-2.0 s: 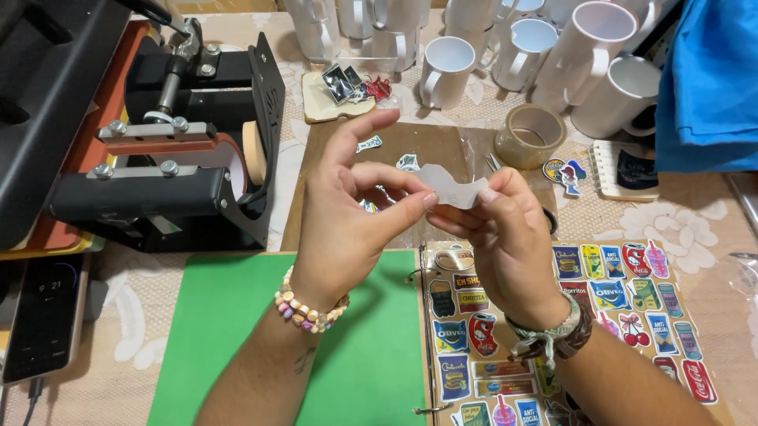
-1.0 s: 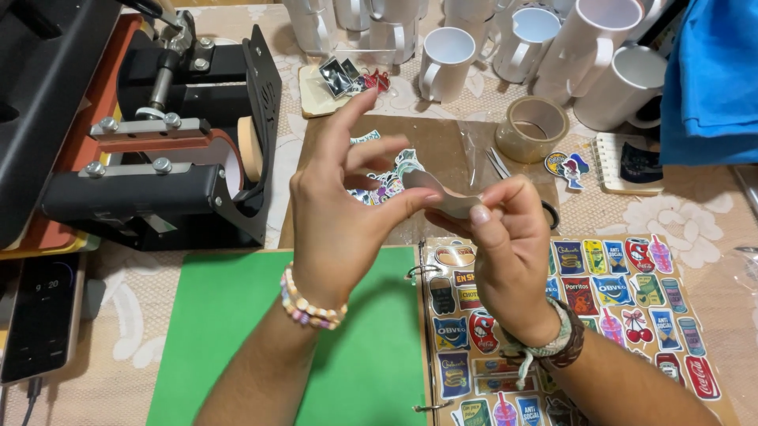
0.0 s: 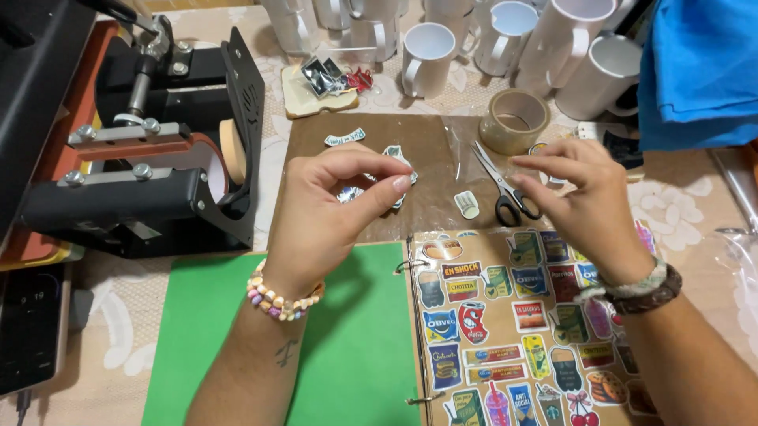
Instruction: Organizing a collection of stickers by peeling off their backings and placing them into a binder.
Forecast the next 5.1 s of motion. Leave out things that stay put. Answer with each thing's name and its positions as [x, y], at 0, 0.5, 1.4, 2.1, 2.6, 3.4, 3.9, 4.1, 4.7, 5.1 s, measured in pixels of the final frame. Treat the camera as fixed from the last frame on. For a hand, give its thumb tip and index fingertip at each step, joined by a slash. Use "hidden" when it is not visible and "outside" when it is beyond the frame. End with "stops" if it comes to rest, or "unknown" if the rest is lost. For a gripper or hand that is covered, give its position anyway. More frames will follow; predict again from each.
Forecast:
round teal sticker: hidden hidden hidden [400, 173] [392, 155] [404, 160] [402, 162] [402, 164] [464, 167] [502, 169]
left hand: [408, 183]/[409, 177] [407, 185]/[414, 169] [416, 186]/[420, 177] [396, 193]/[399, 175] [381, 165]/[379, 155] [399, 171]/[398, 157] [396, 173]/[394, 159] [398, 171]/[394, 160] [406, 176]/[410, 171] [415, 231]/[424, 225]
right hand: [513, 180]/[514, 163] [427, 185]/[417, 175] [422, 168]/[431, 172] [439, 155]/[453, 150] [407, 154]/[409, 157] [407, 162]/[409, 162] [410, 157]/[413, 156] [409, 160]/[412, 157] [575, 152]/[576, 165] [534, 180]/[536, 176]

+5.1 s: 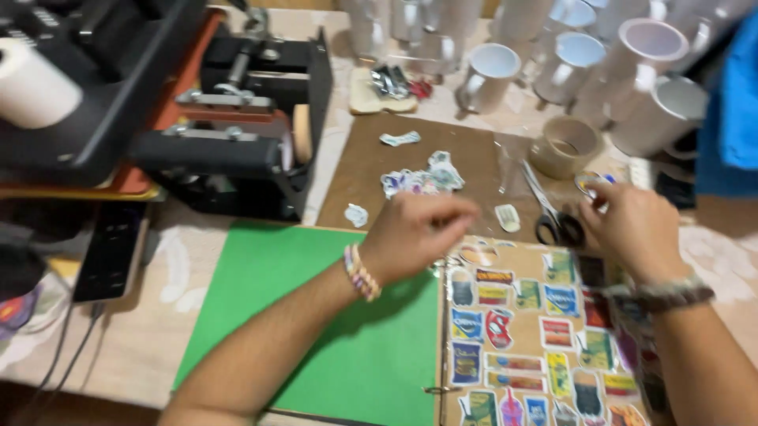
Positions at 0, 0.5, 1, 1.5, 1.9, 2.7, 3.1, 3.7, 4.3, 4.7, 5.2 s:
black-handled scissors: [548, 211] [547, 208] [557, 197] [567, 231] [485, 353] [510, 347] [512, 343] [515, 336] [519, 328] [523, 327] [568, 242]
round teal sticker: [554, 186] [610, 196] stops
left hand: [469, 222]/[478, 217] [225, 207]/[237, 204] [224, 193]/[230, 192] [230, 211]/[227, 211] [367, 280]/[366, 277] [423, 278]/[417, 274] [430, 285]/[424, 278] [431, 283]/[428, 278] [433, 281]/[429, 276] [421, 280]/[418, 275] [455, 296]/[449, 229]
right hand: [585, 204]/[587, 201] [550, 236]/[553, 215] [556, 225]/[561, 193] [541, 233]/[557, 205] [466, 412]/[473, 372] [501, 408]/[495, 376] [490, 397]/[499, 369] [497, 392]/[500, 368] [489, 384]/[505, 353] [494, 381]/[510, 345] [576, 273]/[574, 232]

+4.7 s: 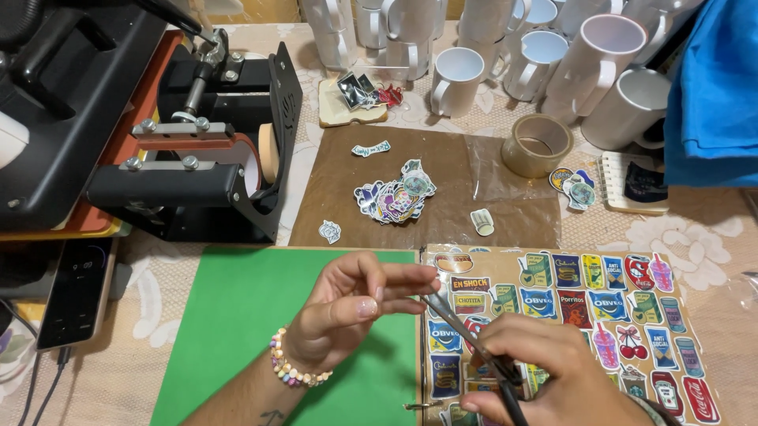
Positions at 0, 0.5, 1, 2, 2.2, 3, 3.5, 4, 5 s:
black-handled scissors: [483, 350] [541, 244] [546, 240] stops
left hand: [376, 310]/[375, 303] [417, 320]/[408, 250] [413, 289]/[388, 273] [405, 248]/[361, 188] [405, 228]/[411, 167] [403, 215]/[433, 189] [423, 231]/[402, 176] [428, 237]/[405, 174] [414, 222]/[411, 203]
right hand: [462, 405]/[477, 365] [551, 274]/[547, 232] [445, 309]/[434, 294] [453, 269]/[463, 261] [459, 260]/[469, 257] [481, 243]/[493, 247] [441, 240]/[444, 246] [444, 245]/[447, 249] [596, 173]/[596, 170]

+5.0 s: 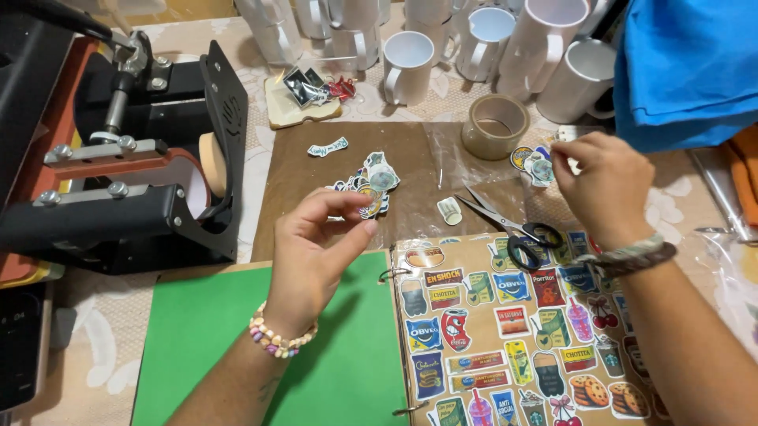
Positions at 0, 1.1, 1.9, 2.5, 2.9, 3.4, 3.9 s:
black-handled scissors: [512, 227] [517, 232] [463, 322] [464, 321] [467, 290] [452, 292] [455, 250]
left hand: [374, 225]/[369, 205] [399, 258]/[393, 254] [395, 275]/[389, 268] [395, 275]/[391, 267] [380, 253]/[351, 164] [387, 253]/[351, 169] [340, 218]/[275, 138]
right hand: [553, 149]/[553, 146] [518, 281]/[508, 227] [445, 376]/[454, 335] [446, 377]/[454, 332] [466, 311]/[481, 292] [462, 312]/[463, 277] [482, 261]/[447, 239]

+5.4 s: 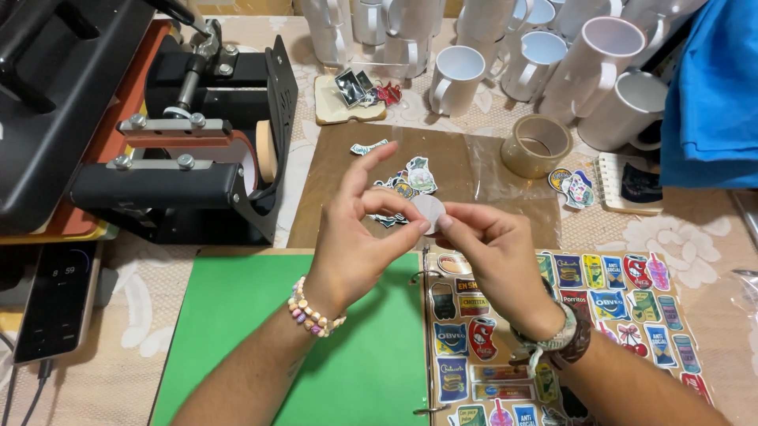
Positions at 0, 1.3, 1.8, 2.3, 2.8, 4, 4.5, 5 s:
black-handled scissors: hidden [506, 269] [499, 271] [523, 348] [493, 344] [500, 305] [460, 332] [393, 330]
round grey-green sticker: [426, 214] [583, 185] [581, 195] stops
left hand: [429, 220]/[393, 145] [420, 220]/[419, 212] [429, 242]/[431, 236] [439, 265]/[443, 260] [444, 271]/[450, 264] [433, 258]/[420, 180] [424, 252]/[422, 176] [403, 229]/[380, 152]
right hand: [441, 222]/[431, 209] [560, 209]/[562, 193] [516, 306]/[510, 267] [492, 389]/[498, 354] [469, 388]/[474, 354] [525, 304]/[519, 289] [468, 365]/[463, 321] [438, 210]/[418, 180]

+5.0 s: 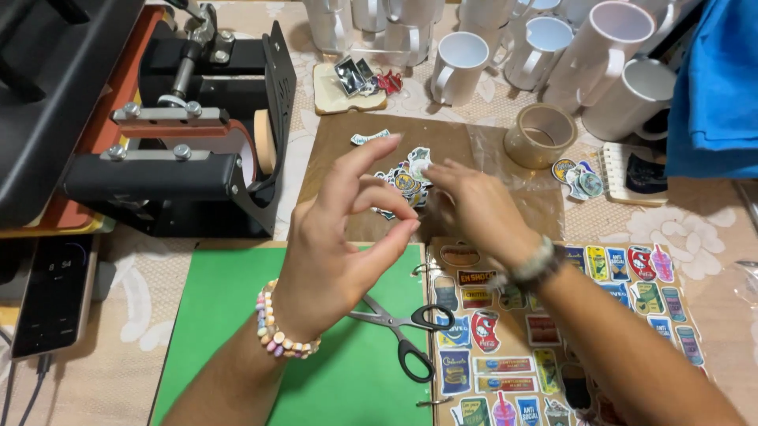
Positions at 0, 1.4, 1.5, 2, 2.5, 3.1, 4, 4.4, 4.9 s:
round pale green sticker: [420, 169] [443, 213] [442, 214] [455, 229] [594, 185] [602, 189] stops
left hand: [412, 221]/[390, 141] [439, 218]/[404, 140] [438, 218]/[402, 138] [434, 218]/[386, 128] [433, 226]/[439, 210] [436, 226]/[445, 216] [417, 195]/[431, 184] [409, 189]/[416, 189] [409, 167]/[410, 156]
right hand: [443, 202]/[424, 172] [458, 224]/[444, 205] [456, 226]/[443, 207] [476, 235]/[463, 218] [612, 184]/[613, 196] [467, 225]/[458, 210] [483, 186]/[480, 186] [501, 199]/[502, 195] [472, 206]/[474, 206]

